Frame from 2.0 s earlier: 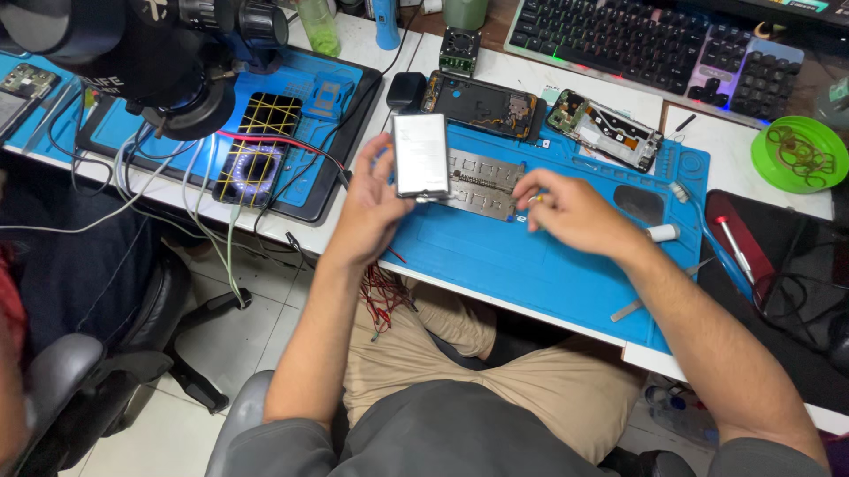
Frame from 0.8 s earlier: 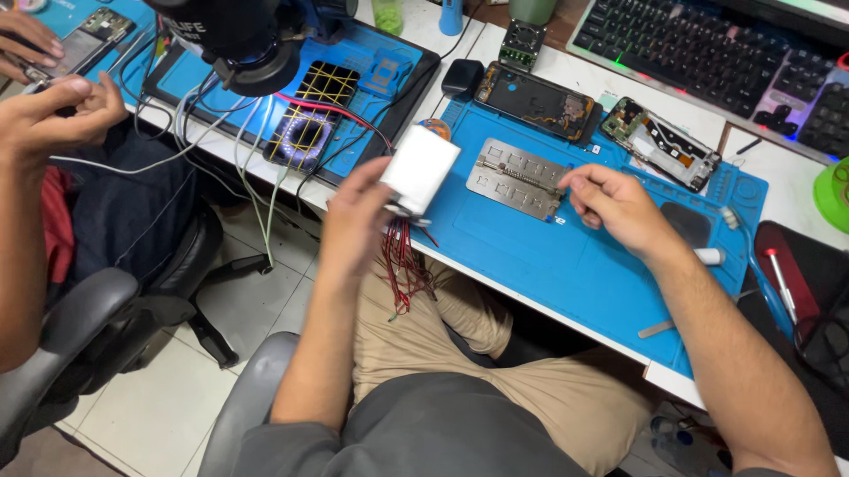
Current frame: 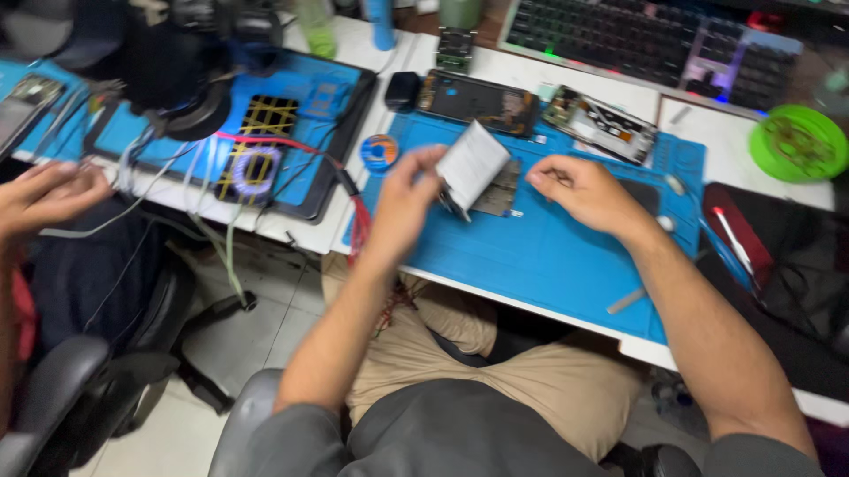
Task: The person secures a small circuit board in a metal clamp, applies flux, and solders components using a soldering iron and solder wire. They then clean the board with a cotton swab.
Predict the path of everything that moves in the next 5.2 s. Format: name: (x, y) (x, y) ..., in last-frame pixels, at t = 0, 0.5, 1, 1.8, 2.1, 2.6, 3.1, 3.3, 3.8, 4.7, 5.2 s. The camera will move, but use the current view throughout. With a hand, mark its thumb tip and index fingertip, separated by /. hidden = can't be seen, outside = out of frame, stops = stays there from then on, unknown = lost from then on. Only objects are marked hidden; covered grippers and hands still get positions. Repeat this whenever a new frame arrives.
silver phone battery: (472, 166) (500, 103) stops
small circuit board with yellow tape: hidden (569, 168) (575, 172) (573, 174) (586, 165) (617, 182) (626, 213) (634, 192) (632, 206) (610, 193) (592, 191)
bundle of red power leads: (362, 238) (362, 238) (395, 274) hidden hidden hidden (259, 210) stops
left hand: (436, 177)/(441, 155) (444, 128)/(442, 81) (365, 199)/(355, 193) (275, 254)/(266, 221) (559, 194)/(557, 156) (594, 199)/(612, 159) (610, 224)/(642, 194) (608, 202)/(611, 166) (607, 200)/(616, 172) (572, 194)/(579, 169) (491, 200)/(501, 195)
right hand: (533, 181)/(529, 182) (549, 173)/(548, 172) (546, 173)/(546, 171) (577, 170)/(556, 143) (600, 167)/(602, 135) (636, 192)/(649, 156) (636, 193)/(654, 192) (648, 181)/(669, 178) (656, 221)/(659, 211) (612, 211)/(626, 176) (592, 204)/(596, 178)

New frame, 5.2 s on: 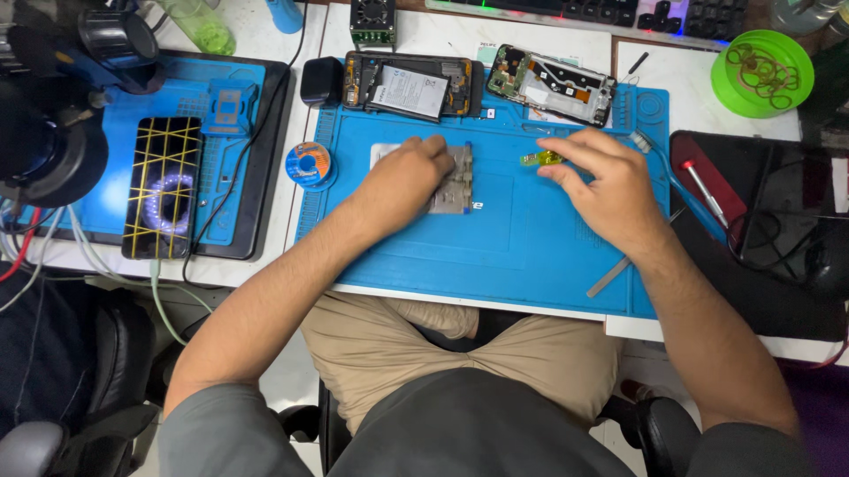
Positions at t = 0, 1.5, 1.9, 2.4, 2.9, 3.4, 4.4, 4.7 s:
small circuit board with yellow tape: (541, 159) (490, 226) (489, 233) stops
metal circuit board clamp: (427, 178) (490, 199) stops
left hand: (434, 181)/(444, 173) (476, 222)/(480, 223) (478, 229)/(480, 224) (480, 233)/(482, 227) (482, 234)/(484, 230) (481, 236)/(486, 229) (487, 251)/(491, 233) (489, 248)/(490, 232)
right hand: (542, 174)/(543, 144) (501, 234)/(488, 199) (507, 245)/(490, 197) (491, 270)/(479, 205) (522, 252)/(500, 213) (513, 257)/(494, 220) (593, 144)/(584, 129) (590, 90)/(606, 48)

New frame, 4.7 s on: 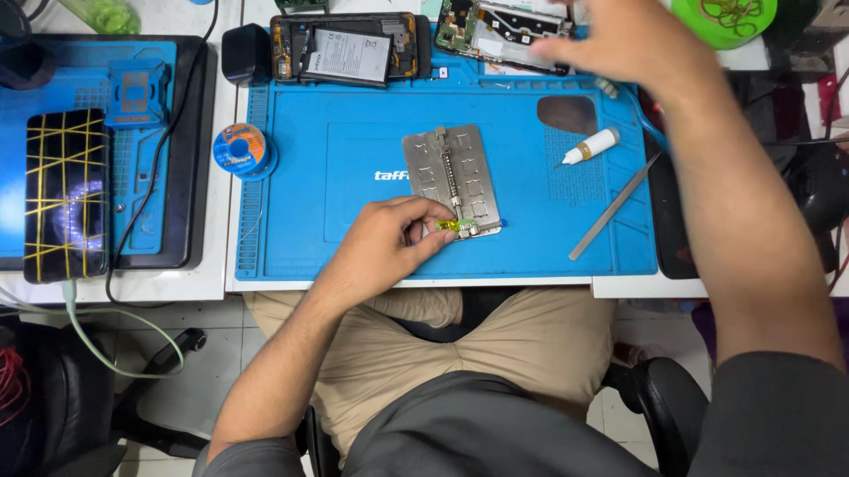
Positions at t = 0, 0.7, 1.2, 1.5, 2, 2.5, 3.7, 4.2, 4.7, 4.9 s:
small circuit board with yellow tape: (455, 225) (455, 224) (452, 224) (450, 215) (421, 189) (421, 191) hidden hidden (420, 186) (420, 186)
open phone chassis with green board: (504, 34) (513, 123) stops
small red tube: hidden (543, 43) (543, 43) (562, 22) outside outside (419, 133) (358, 215) (200, 210) (131, 208)
small black tube: (595, 2) (595, 2) hidden hidden hidden hidden (417, 169) (352, 224) outside outside
left hand: (453, 238)/(453, 220) (448, 236)/(449, 217) (446, 239)/(448, 219) (440, 230)/(443, 212) (418, 199)/(413, 181) (417, 201)/(412, 183) (430, 191)/(413, 152) (369, 221)/(365, 214) outside outside
right hand: (547, 53)/(560, 5) (541, 159)/(531, 77) (561, 37)/(559, 14) (560, 35)/(554, 16) outside outside (434, 135)/(429, 119) (386, 208)/(376, 179) (498, 162)/(488, 146) (505, 150)/(496, 134)

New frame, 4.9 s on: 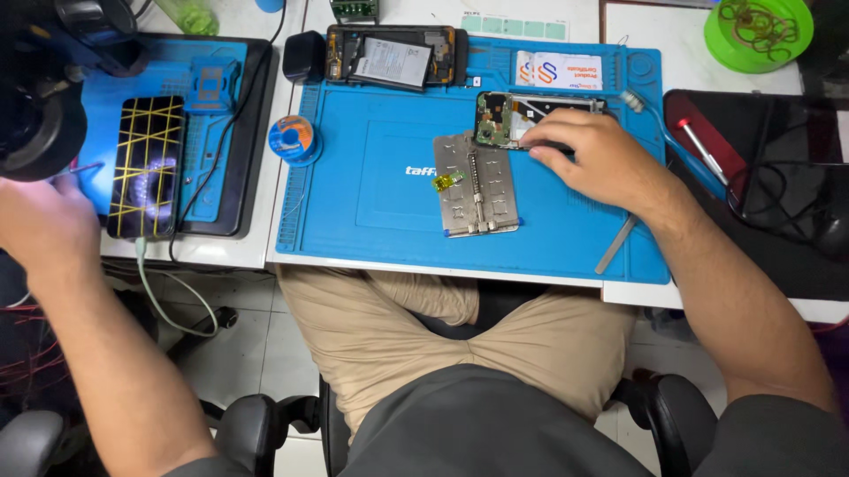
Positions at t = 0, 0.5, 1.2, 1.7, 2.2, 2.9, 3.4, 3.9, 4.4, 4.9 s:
small circuit board with yellow tape: (447, 180) (447, 180) (438, 176) (437, 185) (454, 187) (477, 216) (480, 222) (478, 222) (478, 221) (481, 212)
open phone chassis with green board: (539, 121) (539, 121) (539, 97) (530, 64) stops
long metal tweezers: (621, 238) (621, 238) (621, 238) (621, 238) (617, 232) (690, 175) stops
small red tube: (211, 173) (68, 156) (68, 156) hidden hidden hidden hidden hidden hidden hidden
left hand: (69, 180)/(55, 157) (216, 265)/(204, 229) (427, 176)/(425, 170) (420, 185)/(427, 179) (435, 195)/(442, 180) (460, 218)/(464, 209) (463, 222)/(466, 214) (465, 234)/(466, 217) (465, 236)/(469, 216) (464, 220)/(466, 211)
right hand: (530, 155)/(523, 141) (501, 196)/(491, 176) (561, 136)/(557, 54) (548, 106)/(545, 32) (628, 234)/(621, 216) (503, 248)/(504, 220) (503, 241)/(489, 211) (503, 244)/(492, 219) (500, 241)/(489, 210) (506, 239)/(491, 207)

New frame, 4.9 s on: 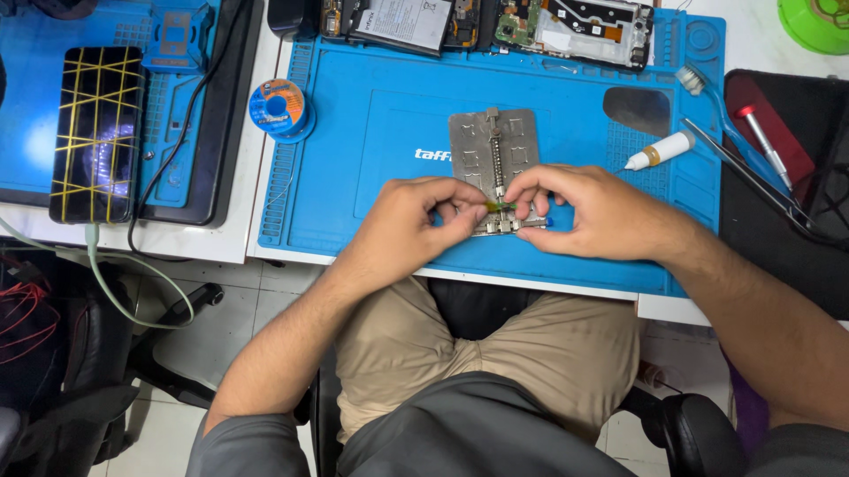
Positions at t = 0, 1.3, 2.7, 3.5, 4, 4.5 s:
left hand: (479, 217)/(481, 205) (477, 235)/(484, 213) stops
right hand: (525, 239)/(509, 200) (524, 221)/(506, 208) (530, 235)/(514, 198) (530, 236)/(518, 206) (525, 239)/(513, 209) (524, 169)/(510, 149)

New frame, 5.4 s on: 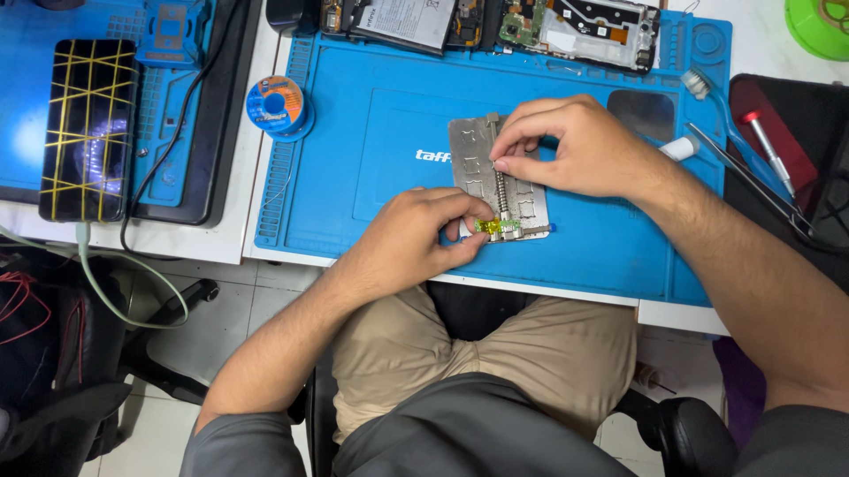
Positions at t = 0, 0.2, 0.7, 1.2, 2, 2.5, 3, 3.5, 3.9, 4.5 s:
small circuit board with yellow tape: (499, 227) (500, 227) (496, 228) (493, 231) (495, 229) (486, 188) (525, 166) (532, 165) stops
metal circuit board clamp: (500, 178) (500, 178) (497, 182) (493, 187) (499, 196) (516, 223) (516, 220) (520, 214) stops
small white flux bottle: (674, 151) (674, 151) (674, 151) (674, 151) (674, 151) (674, 151) (639, 141) (607, 133) (581, 168) (573, 177)
left hand: (481, 244)/(487, 219) (481, 245)/(488, 220) (490, 256)/(489, 218) (488, 250)/(470, 162) (481, 249)/(471, 169) (455, 235)/(446, 177) (472, 180)/(486, 146) (492, 155)/(502, 143) (486, 174)/(499, 143) (486, 177)/(499, 147)
right hand: (502, 168)/(495, 154) (504, 173)/(494, 161) (497, 173)/(503, 163) (498, 179)/(501, 167) (507, 184)/(497, 167) (517, 228)/(528, 212) (607, 203)/(601, 179) (600, 153)/(606, 126) (570, 191)/(580, 168) (567, 196)/(573, 176)

